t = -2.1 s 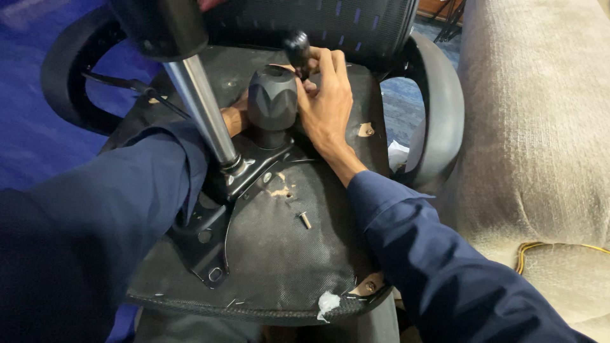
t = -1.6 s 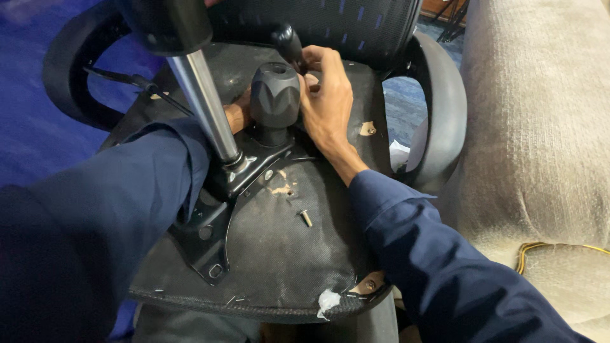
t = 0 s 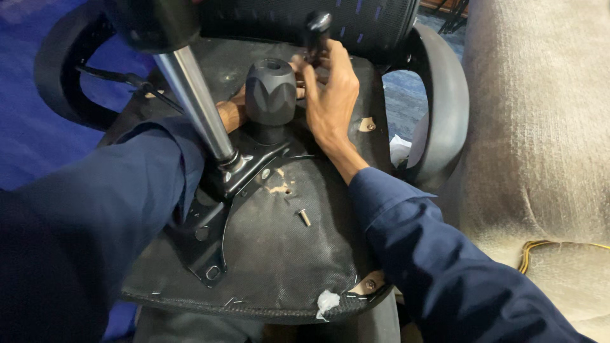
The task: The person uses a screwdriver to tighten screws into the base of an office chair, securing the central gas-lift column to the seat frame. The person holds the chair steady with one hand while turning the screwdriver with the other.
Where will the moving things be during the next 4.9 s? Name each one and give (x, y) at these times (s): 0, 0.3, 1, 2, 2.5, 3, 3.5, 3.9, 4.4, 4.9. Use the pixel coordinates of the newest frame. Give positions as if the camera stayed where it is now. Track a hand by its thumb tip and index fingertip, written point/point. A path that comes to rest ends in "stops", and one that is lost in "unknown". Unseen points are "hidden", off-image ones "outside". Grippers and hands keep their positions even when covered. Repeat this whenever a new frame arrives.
black-handled screwdriver: (315, 44) (371, 48) (335, 66) (343, 70) (359, 65) (319, 67) (320, 69) (318, 68) (325, 73) (326, 73)
right hand: (302, 60)/(319, 42) (351, 44)/(366, 34) (327, 62)/(325, 48) (328, 76)/(330, 51) (344, 69)/(347, 48) (292, 91)/(303, 73) (324, 75)/(311, 59) (301, 76)/(315, 66) (306, 83)/(316, 72) (313, 83)/(313, 71)

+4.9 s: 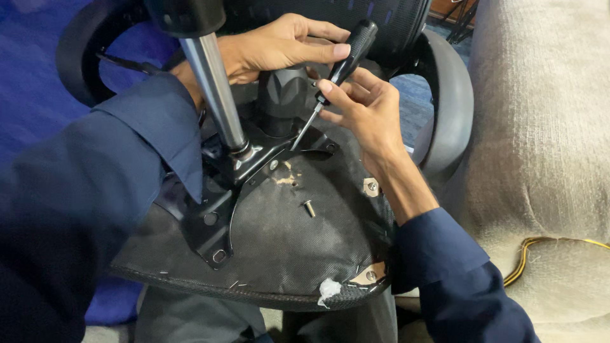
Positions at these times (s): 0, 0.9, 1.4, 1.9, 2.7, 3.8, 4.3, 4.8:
left hand: (344, 51)/(350, 40) (345, 50)/(353, 55) (345, 56)/(351, 56) (344, 55)/(349, 47) (342, 74)/(353, 56) (346, 66)/(352, 63) (343, 63)/(346, 59) (339, 59)/(349, 56)
right hand: (324, 85)/(324, 74) (317, 82)/(320, 82) (314, 86)/(324, 85) (317, 87)/(329, 85) (316, 93)/(329, 90) (306, 84)/(314, 90) (313, 87)/(322, 76) (324, 84)/(327, 68)

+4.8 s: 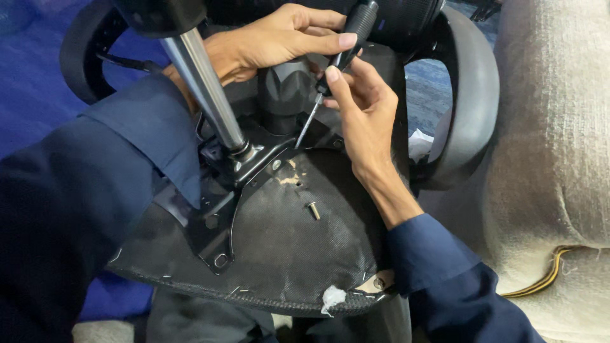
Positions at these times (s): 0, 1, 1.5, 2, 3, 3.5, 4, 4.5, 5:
left hand: (347, 43)/(358, 40) (351, 42)/(361, 54) (350, 43)/(361, 52) (352, 44)/(357, 60) (347, 43)/(356, 49) (352, 54)/(362, 55) (354, 54)/(357, 42) (351, 50)/(350, 30) (352, 44)/(356, 56)
right hand: (331, 72)/(334, 54) (341, 73)/(334, 56) (345, 73)/(333, 62) (347, 69)/(333, 66) (330, 78)/(333, 70) (336, 78)/(335, 74) (330, 81)/(336, 70) (337, 76)/(332, 68) (336, 74)/(331, 64)

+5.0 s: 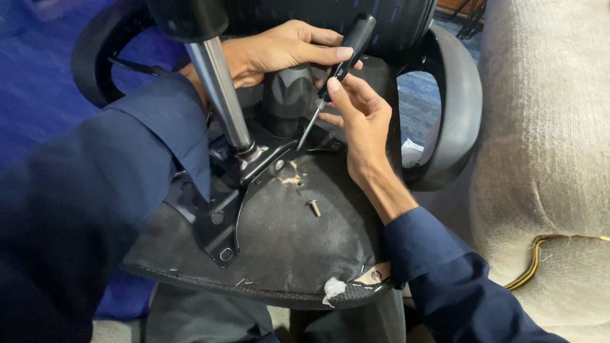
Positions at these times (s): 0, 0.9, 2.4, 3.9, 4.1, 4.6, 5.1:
right hand: (333, 83)/(328, 74) (345, 78)/(326, 76) (330, 85)/(330, 76) (330, 85)/(334, 77) (338, 81)/(329, 76) (329, 84)/(327, 78) (329, 87)/(331, 81)

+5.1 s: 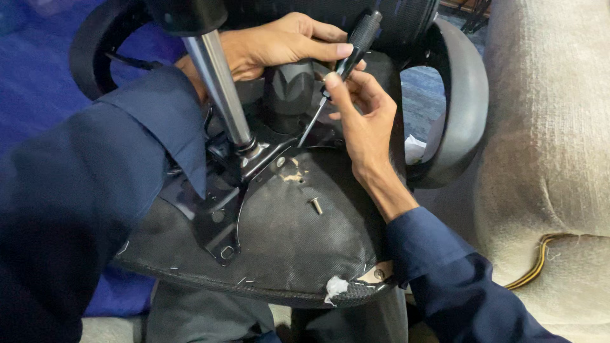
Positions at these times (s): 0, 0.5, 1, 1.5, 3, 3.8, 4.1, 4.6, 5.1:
left hand: (348, 51)/(357, 57) (351, 49)/(356, 61) (345, 47)/(354, 42) (350, 48)/(358, 51) (344, 26)/(348, 53) (342, 46)/(346, 50) (345, 41)/(353, 57) stops
right hand: (331, 83)/(333, 77) (337, 77)/(337, 71) (331, 80)/(332, 74) (328, 81)/(332, 74) (334, 76)/(323, 66) (325, 76)/(325, 72) (343, 68)/(324, 68) (342, 71)/(329, 67) (336, 74)/(334, 66)

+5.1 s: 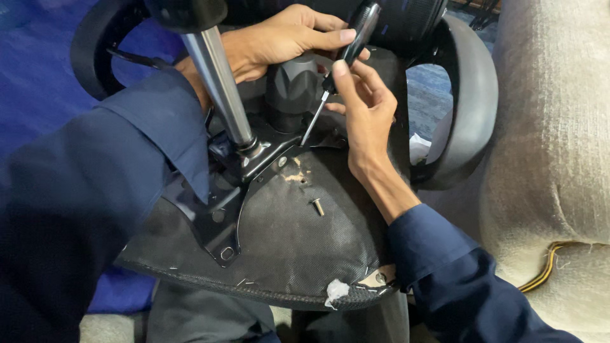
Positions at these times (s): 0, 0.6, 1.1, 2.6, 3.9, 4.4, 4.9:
left hand: (353, 36)/(361, 52) (347, 43)/(357, 40) (352, 38)/(363, 49) (356, 46)/(355, 61) (352, 39)/(360, 42) (353, 46)/(361, 51) (351, 47)/(358, 41)
right hand: (341, 69)/(339, 61) (355, 64)/(338, 61) (337, 70)/(336, 67) (342, 74)/(342, 64) (346, 71)/(336, 68) (340, 75)/(335, 70) (338, 75)/(336, 70)

